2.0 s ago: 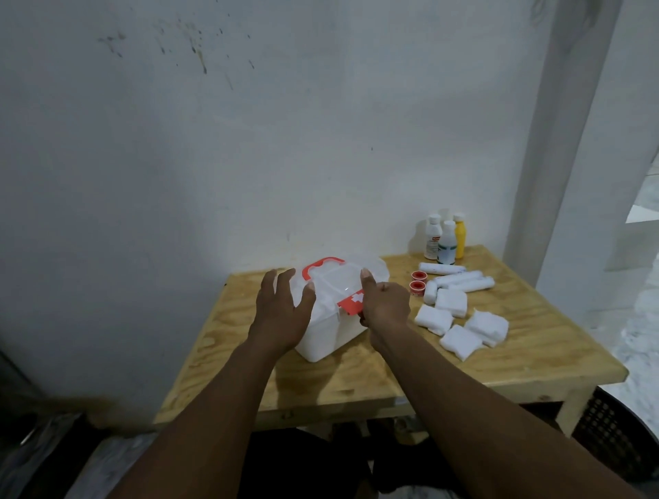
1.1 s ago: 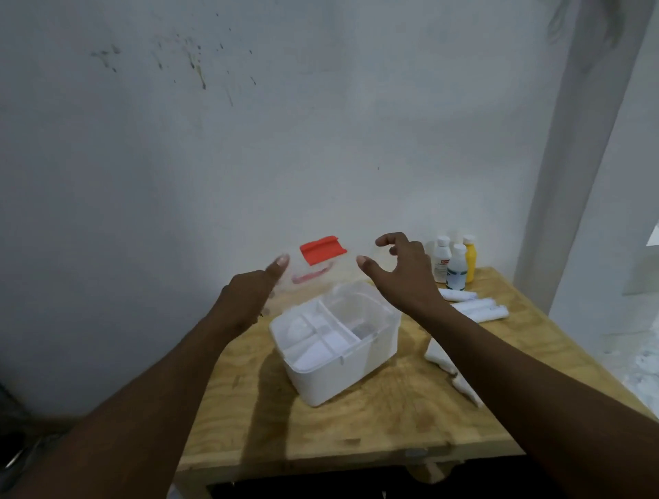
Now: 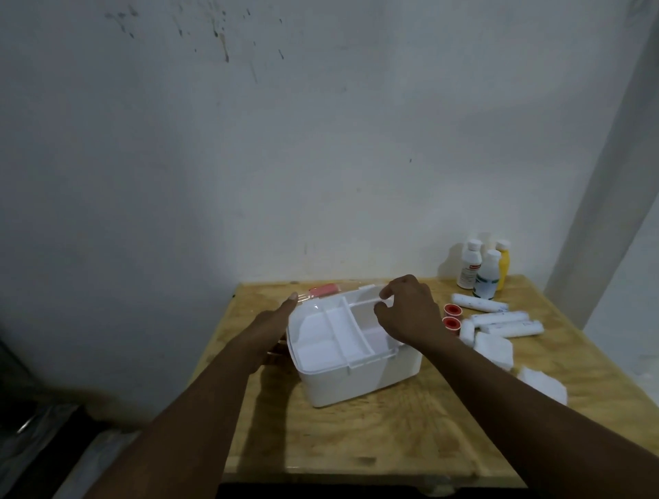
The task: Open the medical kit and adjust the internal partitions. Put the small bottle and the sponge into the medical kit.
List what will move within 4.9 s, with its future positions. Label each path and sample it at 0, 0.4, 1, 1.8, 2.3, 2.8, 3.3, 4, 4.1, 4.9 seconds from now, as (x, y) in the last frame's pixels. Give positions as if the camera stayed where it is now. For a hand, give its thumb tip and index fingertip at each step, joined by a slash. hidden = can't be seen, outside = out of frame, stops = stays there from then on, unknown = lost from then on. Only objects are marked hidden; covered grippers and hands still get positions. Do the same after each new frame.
white medical kit with clear lid and red latch: (353, 350) (354, 346) (353, 338) (351, 335) (352, 335) (353, 335) (353, 334) (350, 338) (351, 338) (352, 331)
short white roll: (466, 332) (466, 332) (466, 332) (466, 332) (466, 332) (465, 336) (463, 340) (343, 320) (341, 329) (340, 332)
left hand: (297, 292)/(302, 324) (288, 298)/(292, 323) (293, 289)/(293, 317) (295, 296)/(289, 305) (290, 293)/(290, 305) (292, 293)/(289, 307) (290, 295)/(291, 313) (295, 294)/(311, 318) (295, 295)/(311, 319) (345, 266)/(330, 265)
right hand: (377, 302)/(380, 295) (354, 294)/(367, 307) (343, 284)/(347, 325) (406, 298)/(409, 292) (408, 300)/(411, 294) (407, 288)/(411, 295) (454, 334)/(456, 319) (340, 299)/(346, 301) (338, 306)/(344, 309) (456, 307)/(452, 298)

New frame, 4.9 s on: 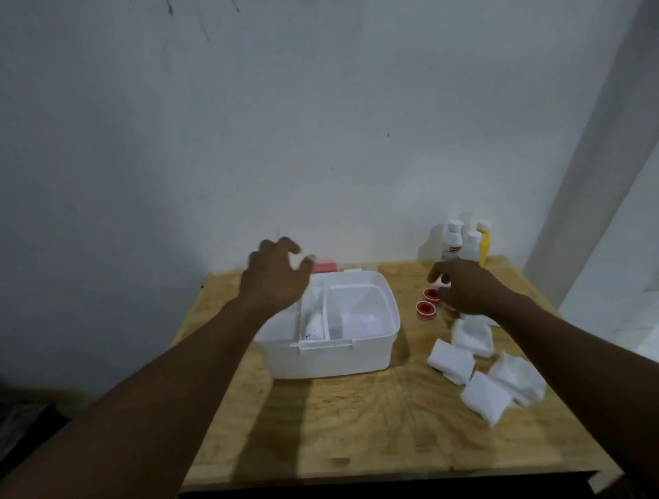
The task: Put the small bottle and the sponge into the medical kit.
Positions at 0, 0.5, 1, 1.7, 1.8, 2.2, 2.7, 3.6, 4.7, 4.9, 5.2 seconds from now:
red and white tape roll: (431, 295) hidden hidden (387, 242) (348, 253) (306, 298) (311, 306) stops
red and white tape roll: (425, 310) (433, 308) (433, 306) (346, 233) (311, 241) (279, 269) (311, 277) (316, 290) (310, 290) stops
white gauze pad: (473, 336) (473, 336) (473, 336) (473, 336) hidden hidden hidden hidden (492, 344) (493, 341) (485, 270)
white gauze pad: (518, 378) (518, 378) (518, 378) (518, 378) hidden hidden hidden hidden (532, 370) (536, 343) (531, 287)
left hand: (316, 254)/(301, 252) (430, 309)/(423, 298) (429, 300)/(423, 293) (349, 234)/(342, 235) (318, 242)/(310, 243) (282, 271)/(278, 268) (315, 280)/(313, 273) (310, 289)/(315, 288) (467, 334)/(459, 324) (464, 328)/(461, 325) (454, 267)/(451, 259)
right hand: (436, 293)/(431, 283) (435, 297)/(436, 297) (443, 296)/(439, 295) (381, 245)/(386, 242) (343, 256)/(348, 252) (307, 296)/(300, 292) (337, 288)/(323, 287) (378, 285)/(368, 284) (513, 360)/(528, 354) (516, 333)/(523, 317) (513, 280)/(516, 281)

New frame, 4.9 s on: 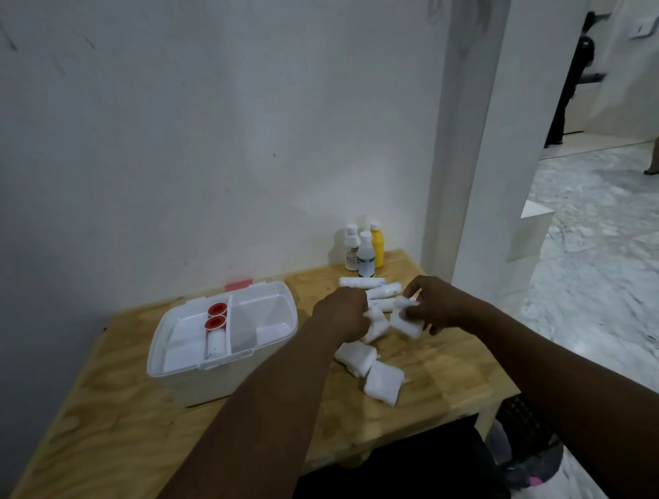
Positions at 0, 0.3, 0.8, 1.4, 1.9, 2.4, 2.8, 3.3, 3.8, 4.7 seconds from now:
white gauze pad: (375, 324) (345, 265) (142, 301) (142, 328) (144, 327) (147, 334) (147, 334) (147, 334) hidden hidden
white gauze pad: (407, 319) (388, 272) (190, 306) (154, 358) (145, 361) (142, 368) (142, 368) (142, 368) hidden hidden
white gauze pad: (356, 358) (356, 358) (356, 358) (356, 358) (356, 358) (356, 358) (356, 358) (351, 365) (333, 280) (159, 309)
white gauze pad: (384, 382) (384, 382) (384, 382) (384, 382) (384, 382) (384, 382) (384, 382) (374, 387) (380, 287) (164, 348)
left hand: (363, 318)/(360, 316) (340, 266)/(337, 259) (164, 290)/(162, 283) (179, 317)/(174, 315) (180, 315)/(171, 309) (181, 306)/(173, 299) (268, 273)/(264, 263) (345, 355)/(350, 340) (321, 274)/(328, 270) (150, 300)/(151, 298)
right hand: (400, 314)/(406, 299) (386, 270)/(390, 270) (202, 291)/(212, 288) (181, 335)/(188, 326) (179, 341)/(180, 330) (198, 312)/(199, 300) (325, 308)/(331, 306) (369, 390)/(385, 377) (382, 278)/(380, 277) (178, 338)/(179, 331)

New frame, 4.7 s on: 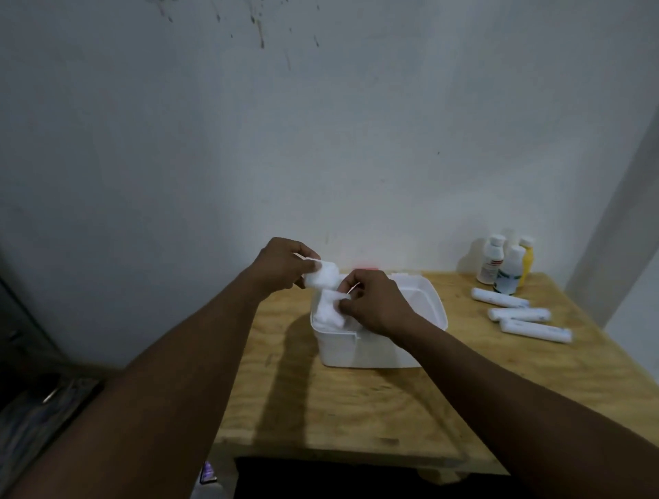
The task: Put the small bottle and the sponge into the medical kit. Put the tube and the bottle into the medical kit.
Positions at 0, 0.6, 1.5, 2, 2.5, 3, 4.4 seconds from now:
white gauze pad: (322, 275) (328, 283) (338, 285) (341, 288) hidden hidden (332, 285)
long white tube: (536, 331) (536, 331) (536, 331) (536, 331) (536, 331) (536, 331) (559, 353)
long white tube: (519, 315) (519, 315) (519, 315) (519, 315) (519, 315) (519, 315) (533, 315)
left hand: (317, 265)/(316, 264) (336, 281)/(333, 274) (338, 279)/(327, 266) (324, 283)/(341, 288) (330, 282)/(341, 290) (404, 249)/(412, 257) (520, 324)/(521, 310)
right hand: (340, 304)/(341, 298) (337, 307)/(332, 301) (343, 312)/(330, 311) (345, 314)/(329, 313) (348, 319)/(332, 324) (472, 261)/(456, 261) (575, 362)/(569, 349)

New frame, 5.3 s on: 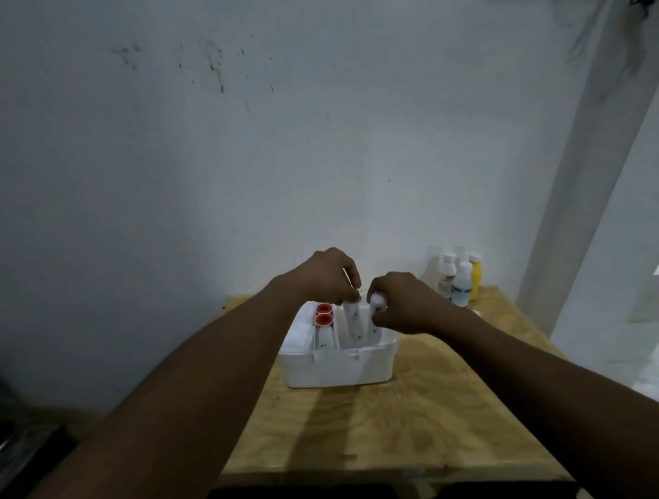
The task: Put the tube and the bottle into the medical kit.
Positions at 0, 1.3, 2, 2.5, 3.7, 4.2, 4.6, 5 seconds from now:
long white tube: (375, 317) (362, 333) (361, 338) (361, 338) (361, 338) (361, 338) hidden hidden
long white tube: (353, 318) (345, 336) (344, 340) (344, 340) (344, 340) hidden hidden hidden
long white tube: (459, 313) (459, 313) (453, 314) (449, 315) (388, 271) (343, 323) (345, 338) (346, 339)
white bottle with blue-green label: (461, 285) (461, 285) (461, 285) (461, 285) (439, 256) (364, 302) (363, 327) (363, 330)
left hand: (356, 299)/(354, 289) (344, 323)/(351, 319) (366, 299)/(370, 299) (429, 308)/(427, 300) (392, 253)/(386, 246) (347, 311)/(340, 301) (344, 330)/(343, 317) (343, 329)/(342, 321)
right hand: (373, 314)/(370, 298) (366, 334)/(362, 321) (397, 294)/(395, 290) (465, 298)/(468, 290) (438, 239)/(444, 235) (355, 289)/(361, 279) (352, 319)/(355, 305) (353, 320)/(355, 307)

